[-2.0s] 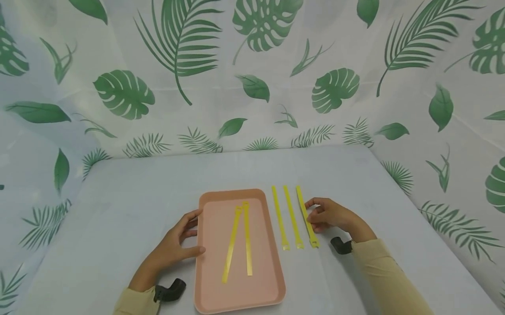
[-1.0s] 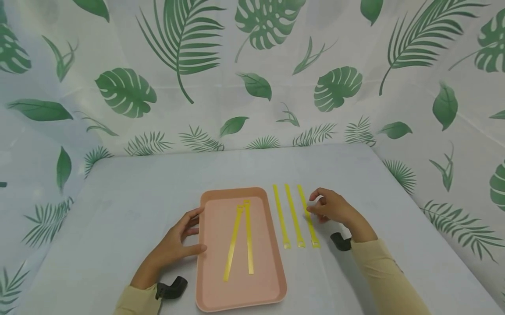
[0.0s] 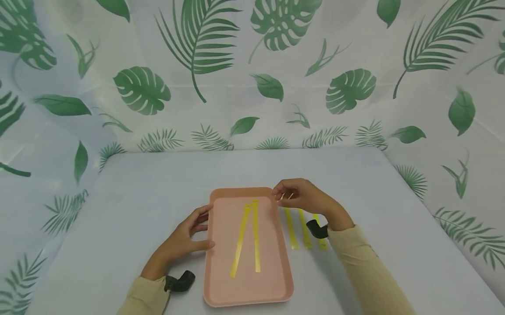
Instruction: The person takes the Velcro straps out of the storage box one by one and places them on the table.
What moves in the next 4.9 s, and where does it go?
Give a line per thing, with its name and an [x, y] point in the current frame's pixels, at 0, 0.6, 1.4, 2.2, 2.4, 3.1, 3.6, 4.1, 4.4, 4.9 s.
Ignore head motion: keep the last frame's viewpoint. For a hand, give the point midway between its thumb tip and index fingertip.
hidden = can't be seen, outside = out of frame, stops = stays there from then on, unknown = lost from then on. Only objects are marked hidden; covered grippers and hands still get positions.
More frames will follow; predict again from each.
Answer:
yellow Velcro strap: [241, 241] [241, 241] [241, 241] [239, 240] [233, 238] [239, 211] [237, 201] [246, 199] [254, 196] [272, 197]
right hand: [284, 200] [270, 201] [246, 215] [251, 228] [248, 226] [244, 211] [248, 207] [256, 202] [262, 196] [280, 191]

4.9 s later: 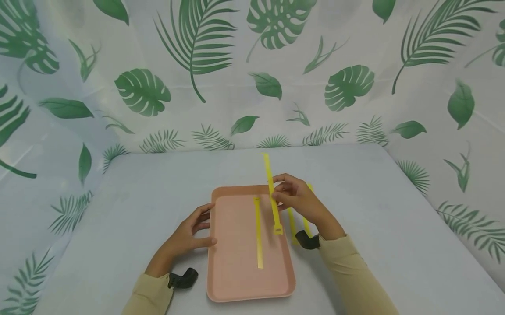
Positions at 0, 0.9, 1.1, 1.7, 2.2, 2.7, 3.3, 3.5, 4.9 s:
yellow Velcro strap: [272, 194] [302, 201] [306, 202] [317, 204] [326, 206] [328, 211] stops
right hand: [279, 189] [308, 196] [313, 197] [324, 197] [332, 199] [335, 204] [336, 207] [337, 205] [304, 199]

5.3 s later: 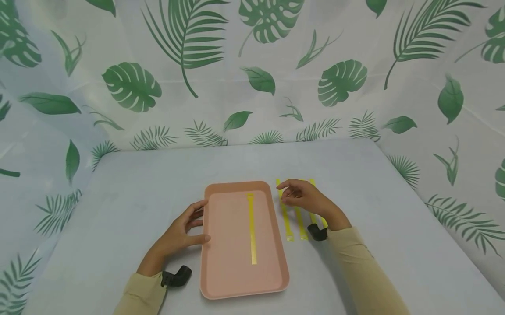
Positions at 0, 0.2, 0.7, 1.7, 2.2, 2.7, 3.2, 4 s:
yellow Velcro strap: [252, 228] [252, 228] [252, 228] [252, 228] [252, 228] [252, 229] [242, 225] [244, 197]
right hand: [289, 195] [286, 196] [277, 195] [258, 208] [259, 212] [261, 215] [259, 214] [257, 197]

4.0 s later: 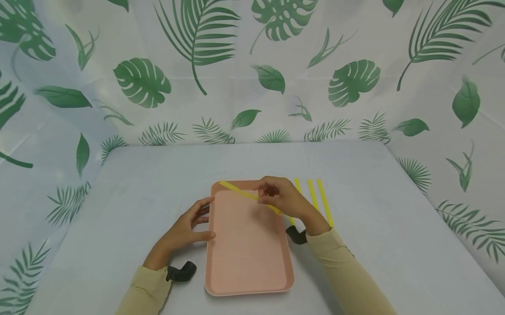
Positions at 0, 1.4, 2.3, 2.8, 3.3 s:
yellow Velcro strap: [251, 196] [292, 190] [316, 193] [325, 197] [333, 203]
right hand: [264, 197] [298, 187] [323, 188] [331, 191] [340, 197]

